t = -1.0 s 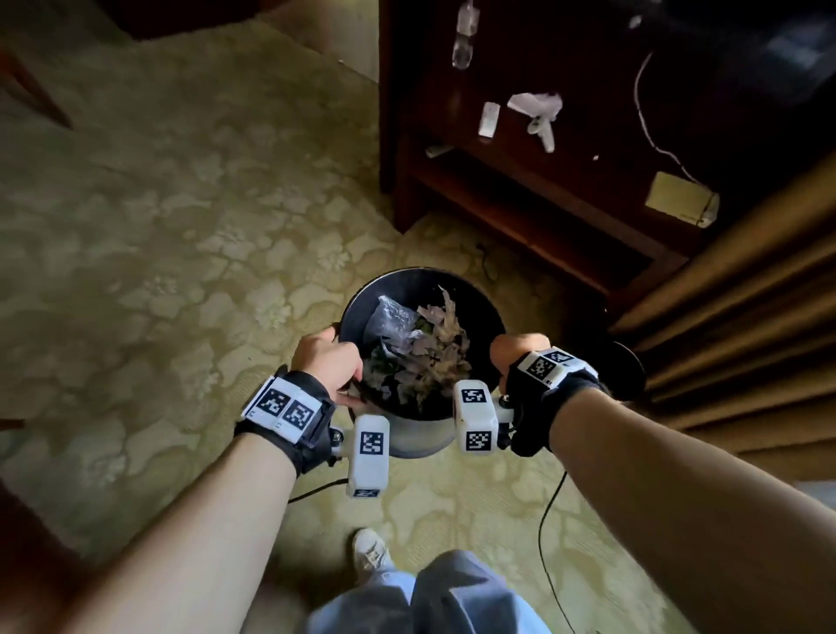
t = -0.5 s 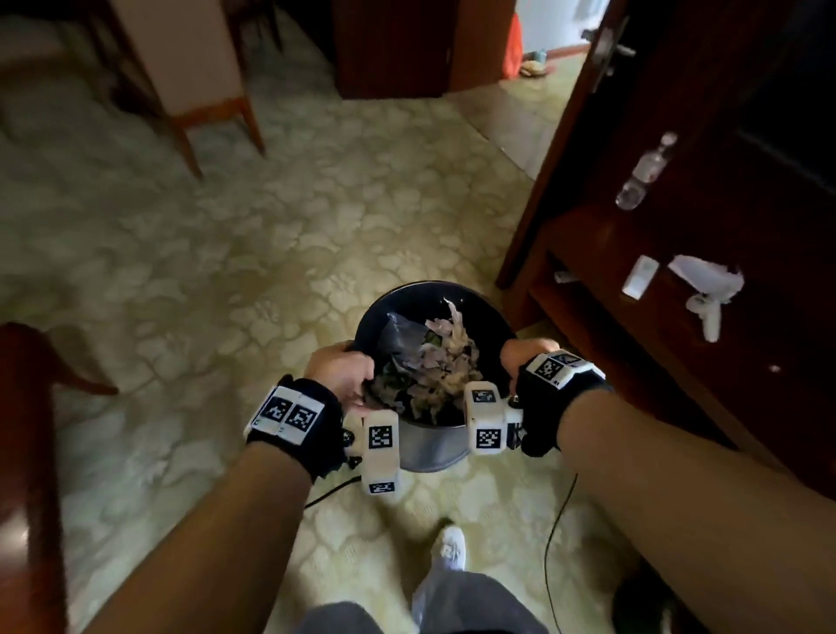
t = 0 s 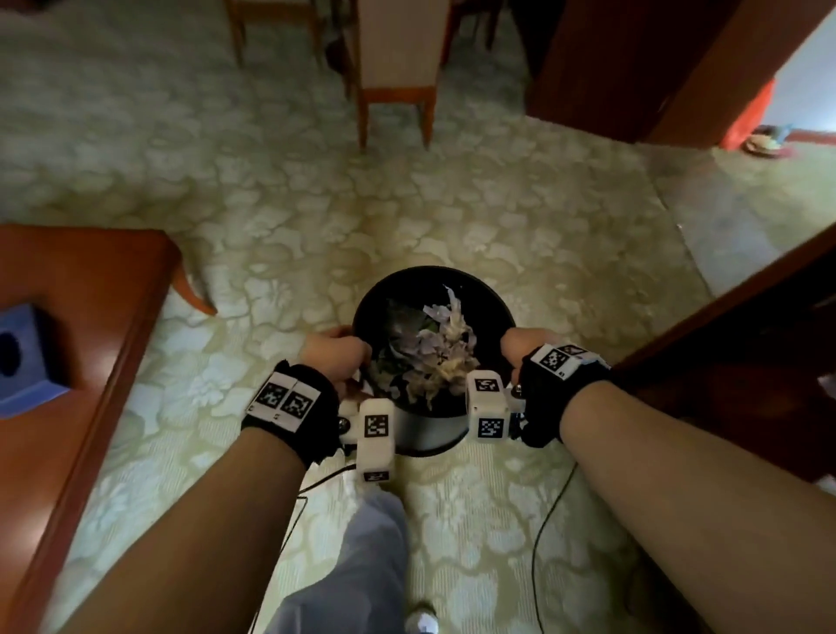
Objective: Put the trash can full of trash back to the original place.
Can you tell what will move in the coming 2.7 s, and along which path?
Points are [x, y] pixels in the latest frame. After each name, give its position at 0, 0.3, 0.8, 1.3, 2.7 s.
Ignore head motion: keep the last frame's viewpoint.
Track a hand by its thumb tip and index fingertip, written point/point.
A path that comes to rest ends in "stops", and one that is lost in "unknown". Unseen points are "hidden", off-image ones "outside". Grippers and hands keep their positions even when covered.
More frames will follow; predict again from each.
black round trash can filled with trash: [432, 356] [361, 281] [278, 214] [239, 172] [230, 261]
left hand: [364, 368]/[379, 339] [305, 297]/[308, 276] [232, 235]/[226, 215] [212, 192]/[194, 175] [232, 276]/[217, 276]
right hand: [502, 354]/[508, 356] [418, 270]/[422, 276] [323, 207]/[320, 202] [285, 175]/[288, 173] [262, 260]/[267, 263]

